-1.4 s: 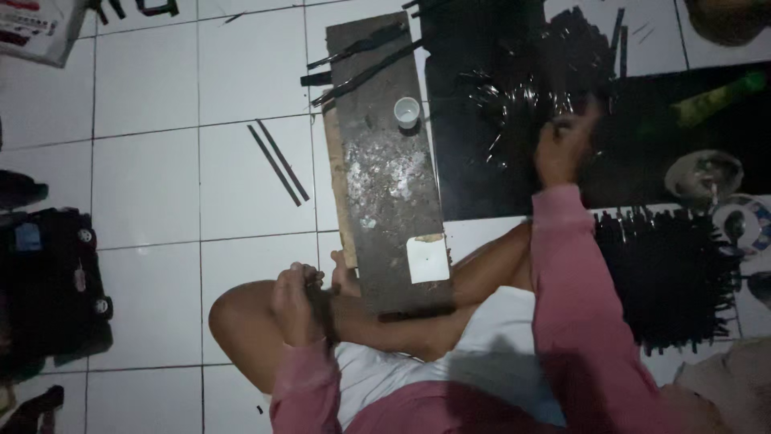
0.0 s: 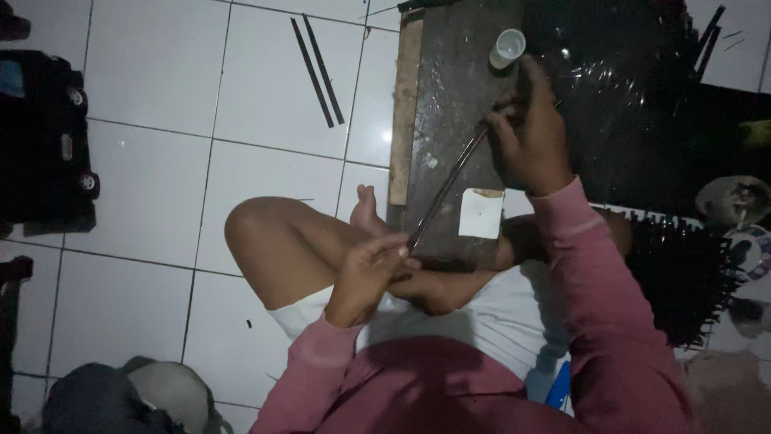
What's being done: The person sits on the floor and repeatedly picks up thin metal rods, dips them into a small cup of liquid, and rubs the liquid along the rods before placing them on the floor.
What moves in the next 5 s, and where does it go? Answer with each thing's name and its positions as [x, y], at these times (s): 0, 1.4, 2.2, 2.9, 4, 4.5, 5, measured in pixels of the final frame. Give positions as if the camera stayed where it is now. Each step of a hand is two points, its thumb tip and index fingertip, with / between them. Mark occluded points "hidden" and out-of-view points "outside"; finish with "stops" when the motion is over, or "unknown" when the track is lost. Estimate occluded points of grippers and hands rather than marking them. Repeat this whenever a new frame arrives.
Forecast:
thin dark flat rod: [448, 187] [456, 181] [447, 185] [446, 185] [444, 191] [439, 185] [313, 22]
left hand: [403, 252]/[409, 241] [409, 258]/[406, 248] [401, 259]/[404, 258] [397, 264]/[402, 254] [379, 280]/[399, 272] [381, 266]/[390, 262] [293, 64]/[298, 55]
right hand: [492, 121]/[528, 63] [571, 64]/[548, 73] [512, 129]/[493, 120] [453, 210]/[441, 195] [407, 282]/[396, 262] [436, 254]/[426, 237] [449, 212]/[454, 186]

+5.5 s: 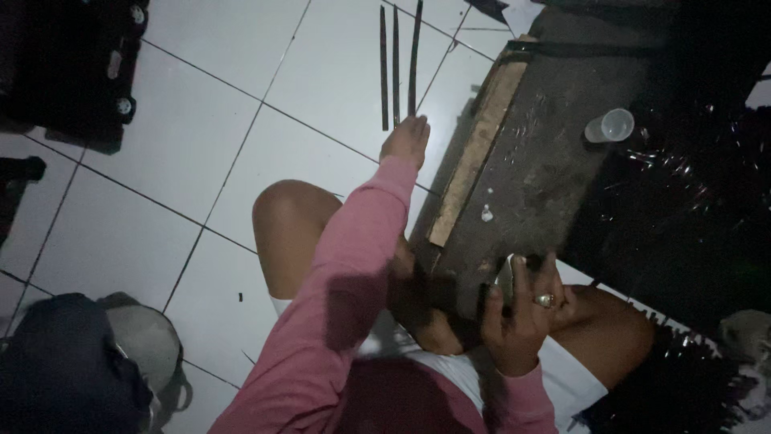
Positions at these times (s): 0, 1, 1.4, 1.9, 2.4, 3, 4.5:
thin dark flat rod: [414, 58] [407, 65] [406, 66] [404, 64] [405, 72] stops
thin dark flat rod: hidden hidden hidden hidden hidden outside [498, 256]
left hand: [413, 111]/[417, 112] [420, 128]/[417, 126] [426, 138]/[421, 129] [421, 131]/[425, 133] [432, 157]/[434, 164] outside/[594, 414] [426, 322]/[439, 332]
right hand: [499, 284]/[518, 258] [568, 280]/[601, 258] [578, 265]/[611, 250] [644, 221]/[713, 210] [670, 224]/[742, 216] outside [592, 157]/[618, 139]

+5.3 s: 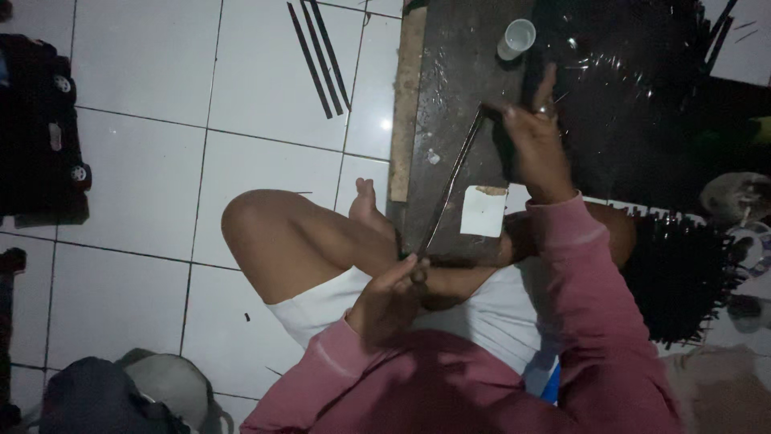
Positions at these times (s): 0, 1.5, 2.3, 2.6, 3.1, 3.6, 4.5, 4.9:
thin dark flat rod: [453, 178] [461, 179] [448, 184] [358, 172] [329, 8] [342, 41] [332, 48] [332, 48]
left hand: [411, 260]/[422, 273] [405, 277]/[428, 281] [402, 275]/[414, 277] [325, 235]/[338, 235] [329, 42]/[334, 35] [358, 91]/[363, 92] [355, 130]/[364, 144] [351, 163]/[360, 179]
right hand: [510, 114]/[494, 125] [437, 285]/[425, 271] [442, 279]/[427, 260] [470, 226]/[471, 193] [470, 207]/[477, 173] [466, 200]/[474, 168] [589, 120]/[639, 81] [608, 121]/[659, 85]

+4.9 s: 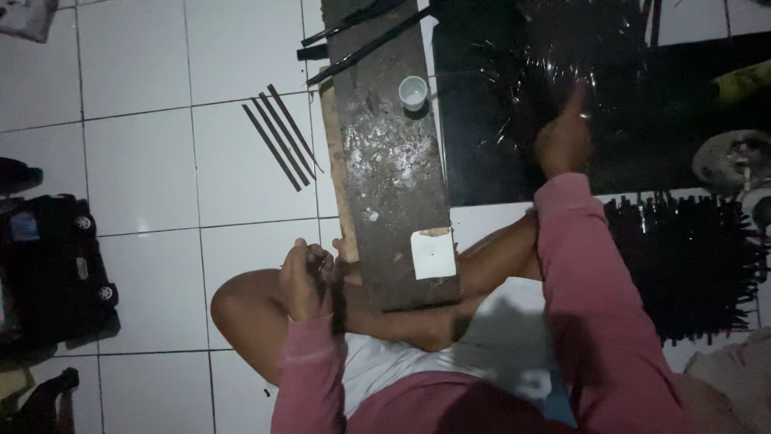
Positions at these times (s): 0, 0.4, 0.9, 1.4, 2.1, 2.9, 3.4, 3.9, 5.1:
thin dark flat rod: hidden hidden [506, 352] [407, 267] [358, 245] [385, 243] [383, 244] [382, 248] [385, 251]
left hand: [297, 242]/[311, 253] [313, 276]/[334, 288] [477, 382]/[477, 357] [390, 338]/[398, 320] [349, 346]/[365, 337] [368, 326]/[387, 327] [365, 330]/[381, 330] [378, 359]/[386, 339] [367, 340]/[380, 354]
right hand: [552, 128]/[587, 81] [643, 150]/[709, 115] [536, 344]/[588, 296] [428, 199]/[448, 140] [414, 190]/[412, 148] [392, 131]/[390, 101] [390, 126]/[390, 83] [414, 152]/[406, 156] [396, 323]/[384, 310]

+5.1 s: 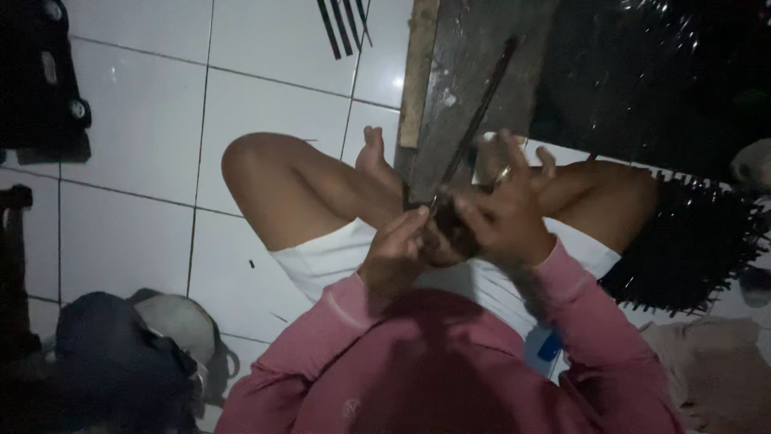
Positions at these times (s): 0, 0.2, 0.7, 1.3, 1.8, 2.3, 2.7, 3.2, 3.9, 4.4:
thin dark flat rod: [475, 121] [477, 127] [481, 128] [486, 125] [486, 118] [483, 118] [480, 130] outside outside outside
left hand: [420, 210]/[430, 227] [421, 212]/[433, 229] [423, 216]/[436, 223] [431, 216]/[439, 222] [433, 210]/[440, 226] [431, 209]/[438, 220] [423, 214]/[430, 211] outside [338, 56]/[334, 64] [326, 80]/[316, 57]
right hand: [460, 199]/[448, 184] [463, 190]/[454, 172] [453, 223]/[439, 206] [461, 211]/[450, 189] [483, 168]/[478, 145] [509, 114]/[509, 97] [529, 139]/[526, 111] [491, 140]/[509, 99] [483, 136]/[504, 97] [489, 139]/[518, 100]

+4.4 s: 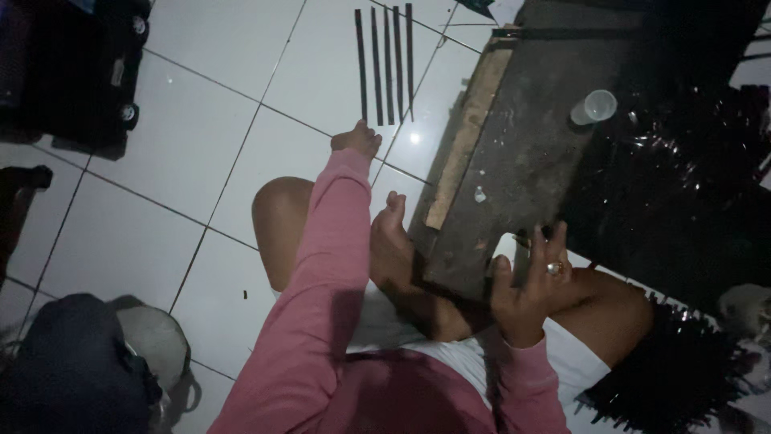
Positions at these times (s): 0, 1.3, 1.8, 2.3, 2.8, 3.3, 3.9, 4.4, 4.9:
thin dark flat rod: hidden hidden [615, 330] [509, 245] [497, 220] [490, 223] [490, 225] [490, 232] [487, 238]
left hand: [358, 150]/[355, 128] [361, 151]/[363, 154] [509, 323]/[520, 274] [450, 306]/[460, 304] [433, 290]/[435, 303] [425, 293]/[434, 300] [423, 292]/[432, 300] [426, 296]/[431, 301] [427, 298]/[431, 303]
right hand: [504, 257]/[537, 230] [614, 228]/[674, 210] [617, 375]/[759, 362] [570, 191]/[651, 152] [581, 150]/[614, 122] [564, 124]/[578, 110] [592, 132]/[606, 124] [591, 184]/[562, 179] [544, 212]/[527, 200]

